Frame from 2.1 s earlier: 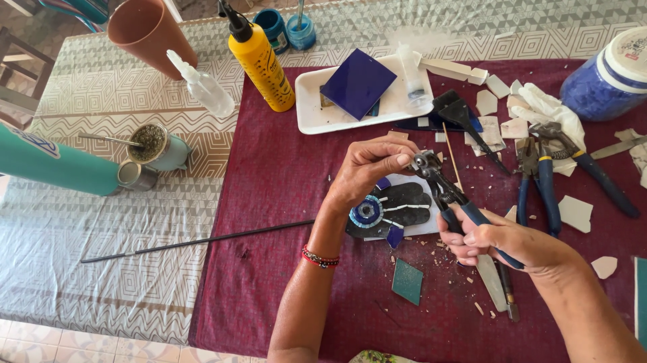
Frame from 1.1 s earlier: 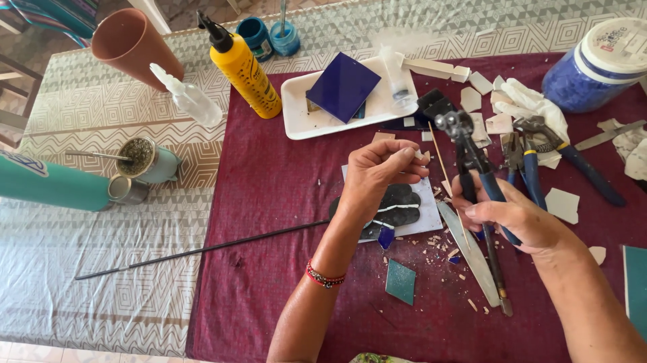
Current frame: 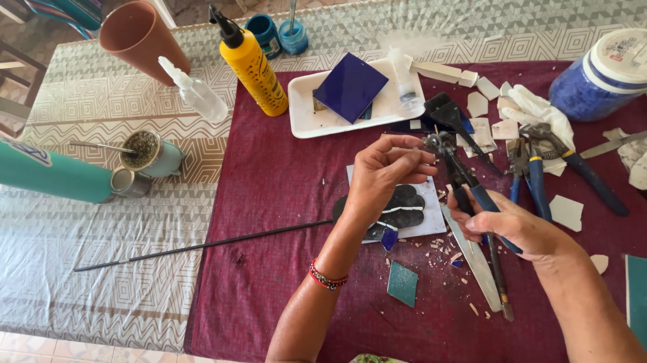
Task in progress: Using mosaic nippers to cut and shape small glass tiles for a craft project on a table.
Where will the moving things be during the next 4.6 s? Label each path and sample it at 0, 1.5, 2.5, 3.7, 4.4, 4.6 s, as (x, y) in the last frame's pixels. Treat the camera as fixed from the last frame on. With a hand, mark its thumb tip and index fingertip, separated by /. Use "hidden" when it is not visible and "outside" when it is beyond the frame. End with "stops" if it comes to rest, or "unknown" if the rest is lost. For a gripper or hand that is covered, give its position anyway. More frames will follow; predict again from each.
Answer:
wheeled mosaic nippers with dark blue handles: (466, 185) (459, 195) (454, 197) stops
small white tile piece: (422, 150) (413, 158) stops
left hand: (419, 153)/(420, 147) (415, 162)/(414, 154) (411, 163)/(411, 155) stops
right hand: (466, 224)/(447, 212) (470, 232)/(446, 217) (464, 234)/(433, 215) (455, 229)/(429, 214) (463, 235)/(431, 212) (463, 237)/(433, 208)

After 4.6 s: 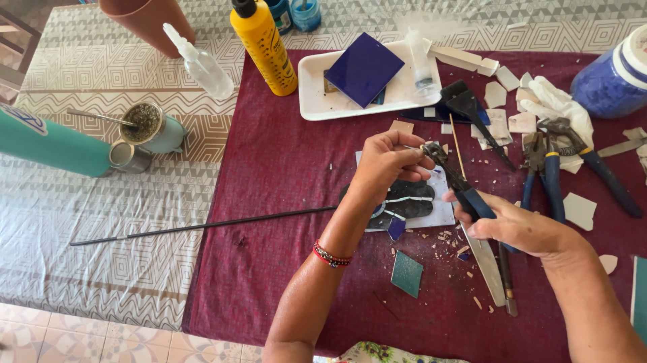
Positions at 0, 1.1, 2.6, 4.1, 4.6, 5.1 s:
wheeled mosaic nippers with dark blue handles: (464, 190) (467, 187) (486, 175) (475, 185) stops
small white tile piece: (423, 147) (424, 147) (439, 141) (432, 143) stops
left hand: (422, 152)/(422, 147) (424, 151)/(424, 147) (423, 144)/(426, 143) (425, 143)/(432, 139) stops
right hand: (473, 230)/(442, 199) (475, 226)/(441, 204) (492, 219)/(464, 197) (490, 229)/(452, 212) (491, 230)/(454, 216) (484, 226)/(458, 211)

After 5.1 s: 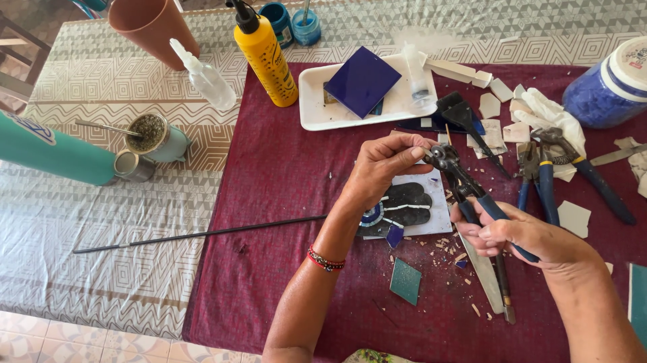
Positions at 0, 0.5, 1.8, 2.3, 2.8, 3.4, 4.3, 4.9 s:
wheeled mosaic nippers with dark blue handles: (469, 193) (468, 193) (467, 194) (468, 193) (468, 193) (469, 194) (466, 191) (483, 185)
left hand: (421, 151)/(428, 148) (422, 152)/(430, 147) (421, 152)/(429, 149) (422, 152)/(430, 147) (421, 150)/(430, 148) (421, 152)/(429, 150) (420, 151)/(427, 149) (410, 140)/(415, 139)
right hand: (480, 233)/(454, 218) (481, 232)/(464, 203) (480, 234)/(454, 221) (483, 235)/(456, 217) (480, 233)/(460, 222) (487, 235)/(470, 198) (481, 228)/(461, 210) (491, 227)/(466, 216)

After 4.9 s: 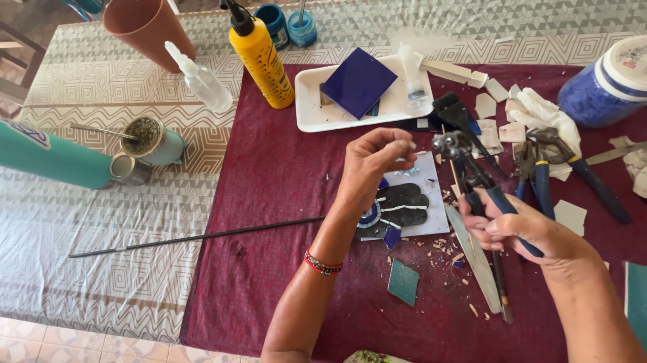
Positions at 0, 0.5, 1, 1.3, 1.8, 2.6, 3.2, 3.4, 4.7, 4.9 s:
wheeled mosaic nippers with dark blue handles: (479, 185) (465, 193) (458, 204) (458, 207) (458, 211) (455, 215) (457, 211) (458, 213) (468, 200) (484, 188)
small white tile piece: (413, 147) (414, 173) (413, 174) (412, 176) (408, 180) (407, 183) (409, 180) (410, 181) (421, 175) (436, 194)
left hand: (406, 141)/(410, 140) (412, 173)/(415, 167) (409, 172)/(413, 173) (408, 175)/(411, 172) (406, 179)/(406, 176) (405, 182)/(405, 181) (407, 181)/(408, 177) (407, 181)/(408, 177) (419, 181)/(420, 173) (431, 193)/(432, 189)
right hand: (488, 227)/(463, 216) (471, 236)/(447, 225) (469, 245)/(444, 234) (470, 249)/(449, 236) (475, 252)/(446, 235) (466, 255)/(444, 244) (463, 247)/(451, 243) (470, 254)/(448, 243) (473, 243)/(456, 235) (464, 227)/(468, 232)

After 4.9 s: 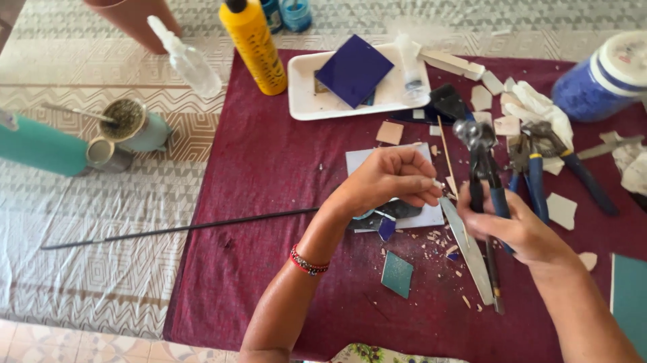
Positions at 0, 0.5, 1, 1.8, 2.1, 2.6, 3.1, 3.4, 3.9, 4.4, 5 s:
wheeled mosaic nippers with dark blue handles: (485, 179) (494, 175) (515, 164) (494, 171) (472, 181) (458, 190) (464, 184) (462, 185) (455, 191) (459, 189) (460, 189)
small white tile piece: (438, 185) (456, 203) (464, 197) (425, 153) (430, 156) (426, 150) (425, 150) (428, 151) (427, 150) (427, 145) (424, 144)
left hand: (433, 184)/(433, 180) (452, 204)/(457, 206) (463, 208)/(466, 197) (418, 148)/(416, 148) (428, 159)/(422, 143) (424, 153)/(423, 150) (422, 151)/(419, 152) (423, 154)/(428, 148) (428, 157)/(431, 144) (430, 154)/(429, 139) (423, 152)/(425, 136)
right hand: (464, 219)/(467, 223) (454, 208)/(460, 197) (468, 199)/(482, 188) (469, 203)/(468, 197) (458, 218)/(453, 210) (453, 227)/(437, 207) (457, 223)/(445, 205) (459, 228)/(442, 207) stops

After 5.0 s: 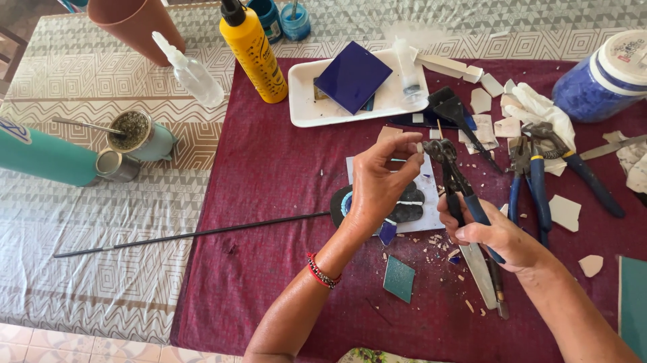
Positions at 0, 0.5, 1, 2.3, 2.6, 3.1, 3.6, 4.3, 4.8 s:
left hand: (420, 157)/(421, 140) (423, 156)/(424, 145) (429, 160)/(428, 149) (429, 160)/(429, 147) (430, 158)/(432, 148) (427, 159)/(428, 148) (430, 160)/(428, 147) (425, 157)/(423, 142) (426, 158)/(422, 143)
right hand: (459, 232)/(441, 213) (458, 235)/(437, 217) (455, 236)/(436, 222) (454, 232)/(439, 224) (454, 231)/(444, 225) (456, 235)/(441, 226) (452, 231)/(438, 224) (461, 227)/(448, 217) (464, 229)/(451, 221)

